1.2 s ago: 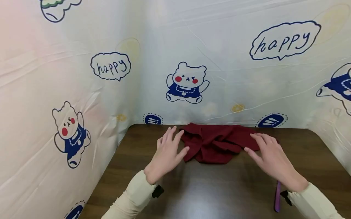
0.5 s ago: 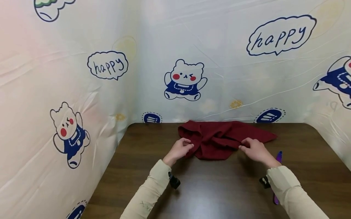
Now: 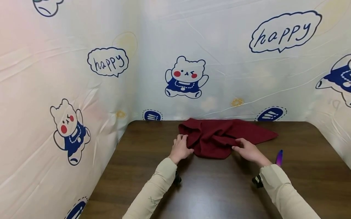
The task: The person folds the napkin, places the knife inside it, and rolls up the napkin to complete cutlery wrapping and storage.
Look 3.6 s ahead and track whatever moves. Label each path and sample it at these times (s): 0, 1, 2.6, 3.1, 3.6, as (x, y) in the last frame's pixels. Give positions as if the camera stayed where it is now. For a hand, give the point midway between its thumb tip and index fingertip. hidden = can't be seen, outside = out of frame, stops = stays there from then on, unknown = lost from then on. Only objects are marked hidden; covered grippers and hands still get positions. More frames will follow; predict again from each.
dark red cloth napkin: (218, 137) (217, 137) (221, 155) (219, 157) (217, 162)
left hand: (186, 143) (177, 139) (175, 141) (168, 135) (166, 139)
right hand: (229, 144) (235, 133) (263, 133) unknown

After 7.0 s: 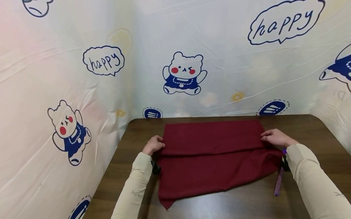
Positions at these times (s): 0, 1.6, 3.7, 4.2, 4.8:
dark red cloth napkin: (216, 157) (217, 155) (215, 154) (218, 157) (220, 163)
left hand: (159, 144) (155, 148) (158, 163) (152, 163) (159, 151)
right hand: (256, 138) (267, 141) (263, 155) unknown

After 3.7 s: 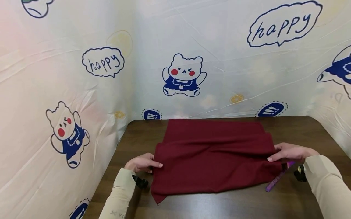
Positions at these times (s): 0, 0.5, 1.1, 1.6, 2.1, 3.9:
dark red cloth napkin: (215, 156) (218, 159) (220, 165) (218, 163) stops
left hand: (157, 165) (152, 165) (158, 152) (168, 152) (161, 155) (144, 206)

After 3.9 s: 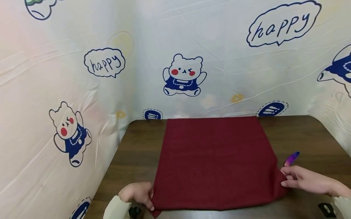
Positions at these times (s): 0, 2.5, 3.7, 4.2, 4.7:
left hand: (145, 204) (149, 198) (169, 182) (157, 205) (147, 218)

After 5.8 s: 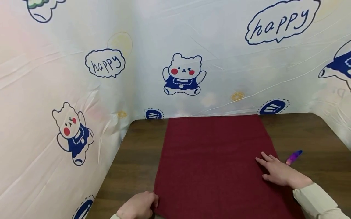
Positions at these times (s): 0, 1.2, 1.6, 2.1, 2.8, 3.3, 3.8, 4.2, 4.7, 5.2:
dark red cloth napkin: (219, 166) (220, 166) (220, 166) (223, 167) (224, 162) (225, 161) (226, 163) (228, 164) (230, 161) (233, 158)
left hand: (145, 211) (160, 186) (167, 176) (175, 169) (181, 164) (175, 164) (166, 160) (163, 155) (166, 149) (171, 146)
right hand: (255, 168) (252, 166) (240, 170) (213, 168) (193, 172) (197, 169) (200, 163) (208, 155) (219, 143) (230, 132)

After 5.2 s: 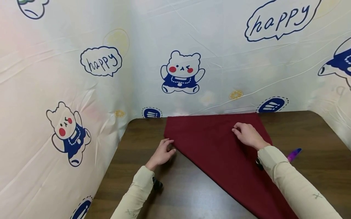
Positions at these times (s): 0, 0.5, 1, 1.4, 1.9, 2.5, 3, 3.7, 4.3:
dark red cloth napkin: (233, 157) (235, 153) (238, 150) (240, 149) stops
left hand: (169, 146) (175, 147) (175, 148) (175, 148) (176, 149) (176, 150) (178, 149) (193, 142) (194, 143)
right hand: (229, 131) (238, 121) (245, 117) (253, 115) (256, 116) (255, 123) (257, 125) (258, 124) (255, 127)

